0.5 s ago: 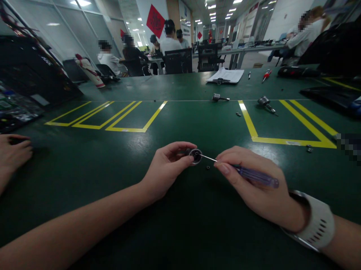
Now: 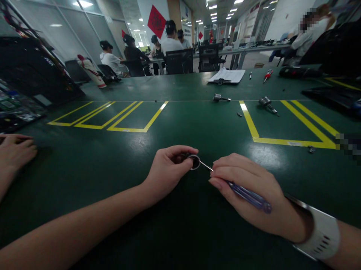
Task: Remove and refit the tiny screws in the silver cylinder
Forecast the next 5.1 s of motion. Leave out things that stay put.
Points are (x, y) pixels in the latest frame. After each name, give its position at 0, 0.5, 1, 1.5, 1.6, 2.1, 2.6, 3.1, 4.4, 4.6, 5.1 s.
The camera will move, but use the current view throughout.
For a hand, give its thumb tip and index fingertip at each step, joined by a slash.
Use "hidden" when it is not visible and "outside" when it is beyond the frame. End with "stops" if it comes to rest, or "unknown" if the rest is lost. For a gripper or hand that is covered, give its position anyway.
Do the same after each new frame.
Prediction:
silver cylinder: (193, 161) (191, 160) (197, 159) (195, 151) (193, 150) (197, 158) (195, 163) (195, 161) (187, 162) (187, 163) (189, 170)
purple-handled screwdriver: (234, 187) (254, 170) (240, 155) (243, 159) (250, 161) (240, 180) (236, 184) (233, 184) (241, 166) (233, 175) (230, 192)
tiny ring-shaped screw: (209, 169) (209, 169) (209, 169) (204, 155) (205, 151) (199, 157) hidden hidden hidden hidden hidden
left hand: (198, 160)/(200, 153) (195, 160)/(197, 153) (202, 168)/(196, 151) (197, 157)/(194, 143) (195, 156)/(191, 144) (198, 160)/(199, 150) (198, 163)/(201, 156) (197, 160)/(201, 150) (199, 167)/(192, 157) (199, 167)/(194, 164) (198, 169)/(193, 172)
right hand: (215, 186)/(210, 186) (231, 162)/(226, 172) (227, 146)/(229, 158) (225, 155)/(222, 163) (234, 155)/(228, 162) (222, 177)/(217, 177) (219, 181)/(215, 183) (218, 183)/(213, 183) (223, 165)/(220, 170) (222, 174)/(211, 177) (221, 190)/(208, 196)

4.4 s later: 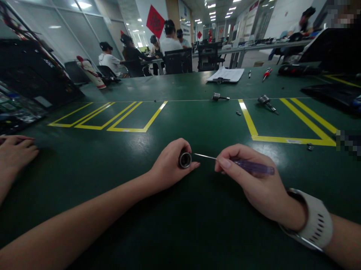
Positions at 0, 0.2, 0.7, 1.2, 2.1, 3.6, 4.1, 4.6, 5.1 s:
silver cylinder: (185, 160) (185, 161) (187, 168) (184, 165) (186, 166) (188, 170) (187, 165) stops
purple-handled screwdriver: (237, 163) (229, 171) (227, 188) (224, 173) (221, 166) (233, 164) (226, 177) (220, 167) (219, 166)
left hand: (197, 165)/(190, 155) (197, 165)/(192, 162) (197, 167)/(192, 170) (197, 166)/(190, 168) (198, 166)/(192, 168) (199, 170)/(193, 172) (195, 165)/(191, 166) stops
right hand: (220, 162)/(217, 167) (218, 170)/(208, 174) (217, 186)/(205, 192) (215, 167)/(204, 175) (219, 157)/(211, 165) (225, 150)/(224, 166) (212, 171)/(207, 184) (217, 156)/(211, 170) (216, 154)/(210, 166)

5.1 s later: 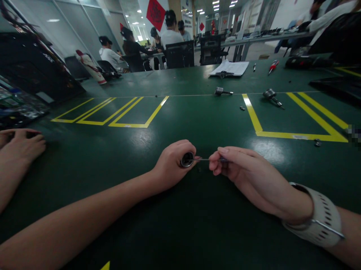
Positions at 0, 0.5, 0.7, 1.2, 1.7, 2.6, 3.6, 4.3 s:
purple-handled screwdriver: (222, 160) (232, 159) (236, 159) (236, 164) (236, 164) (226, 159) (227, 162) (227, 154)
right hand: (219, 147)/(213, 159) (224, 147)/(223, 162) (227, 147)/(226, 164) (223, 153)/(222, 171) (221, 151)/(222, 171) (214, 153)/(211, 164) (210, 157)/(207, 168) (220, 145)/(221, 157)

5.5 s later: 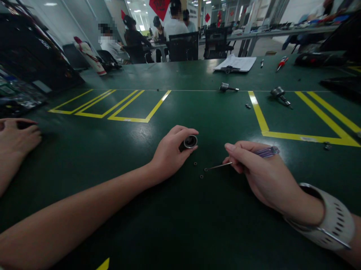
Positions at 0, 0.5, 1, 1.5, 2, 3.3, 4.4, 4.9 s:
silver cylinder: (190, 142) (196, 141) (196, 142) (195, 143) (189, 185) (196, 179) (202, 193) (202, 203)
purple-handled screwdriver: (245, 159) (249, 165) (250, 168) (243, 167) (246, 162) (297, 220) outside outside
left hand: (194, 147)/(198, 135) (197, 150)/(201, 132) (197, 149)/(202, 133) (196, 149)/(201, 133) (191, 196)/(194, 166) (203, 189)/(200, 161) (209, 206)/(210, 176) (209, 209)/(214, 195)
right hand: (226, 146)/(235, 168) (223, 150)/(233, 175) (228, 151)/(234, 176) (219, 152)/(226, 175) (231, 143)/(232, 164) (264, 184)/(271, 222) outside (230, 269)/outside

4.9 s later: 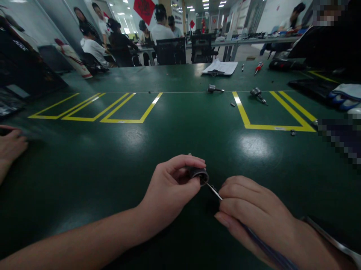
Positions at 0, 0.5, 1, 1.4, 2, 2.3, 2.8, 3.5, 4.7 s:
silver cylinder: (199, 176) (199, 175) (196, 172) (195, 172) (197, 165) (198, 164) (201, 167) (202, 168) (204, 174)
purple-handled screwdriver: (248, 231) (263, 224) (267, 180) (265, 182) (266, 195) (272, 226) (280, 179) (268, 179) (257, 224)
tiny ring-shaped screw: (215, 190) (215, 190) (215, 190) (215, 190) (216, 189) (212, 183) (222, 178) (219, 174) hidden
left hand: (205, 180)/(208, 168) (205, 177)/(207, 167) (202, 173)/(203, 163) (202, 172)/(203, 164) (202, 172)/(200, 155) (202, 170)/(199, 155) (204, 171)/(201, 157) (205, 172)/(203, 157) (209, 177)/(210, 164)
right hand: (223, 216)/(218, 222) (233, 207)/(232, 222) (235, 168)/(243, 195) (232, 171)/(240, 196) (228, 181)/(242, 208) (237, 203)/(238, 223) (246, 163)/(253, 190) (236, 162)/(243, 188) (223, 204)/(223, 215)

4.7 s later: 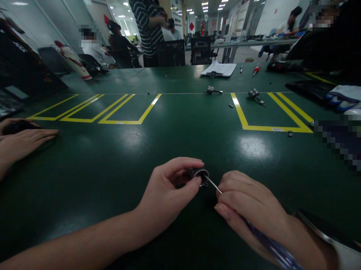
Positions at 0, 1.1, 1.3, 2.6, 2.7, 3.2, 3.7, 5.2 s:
silver cylinder: (200, 176) (192, 162) (192, 160) (204, 177) (202, 179) (200, 180) (197, 170) (188, 157)
purple-handled screwdriver: (251, 227) (257, 185) (255, 185) (261, 227) (259, 229) (255, 232) (264, 200) (241, 180)
left hand: (204, 179)/(206, 165) (197, 171)/(192, 151) (200, 170)/(193, 152) (206, 183)/(208, 167) (205, 182)/(208, 169) (202, 179)/(209, 170) (201, 181)/(208, 162) (204, 162)/(195, 159)
right hand: (218, 206)/(217, 218) (229, 173)/(236, 207) (223, 173)/(232, 205) (224, 202)/(224, 222) (224, 204)/(224, 225) (222, 208)/(222, 227) (229, 181)/(228, 204) (225, 171)/(211, 177)

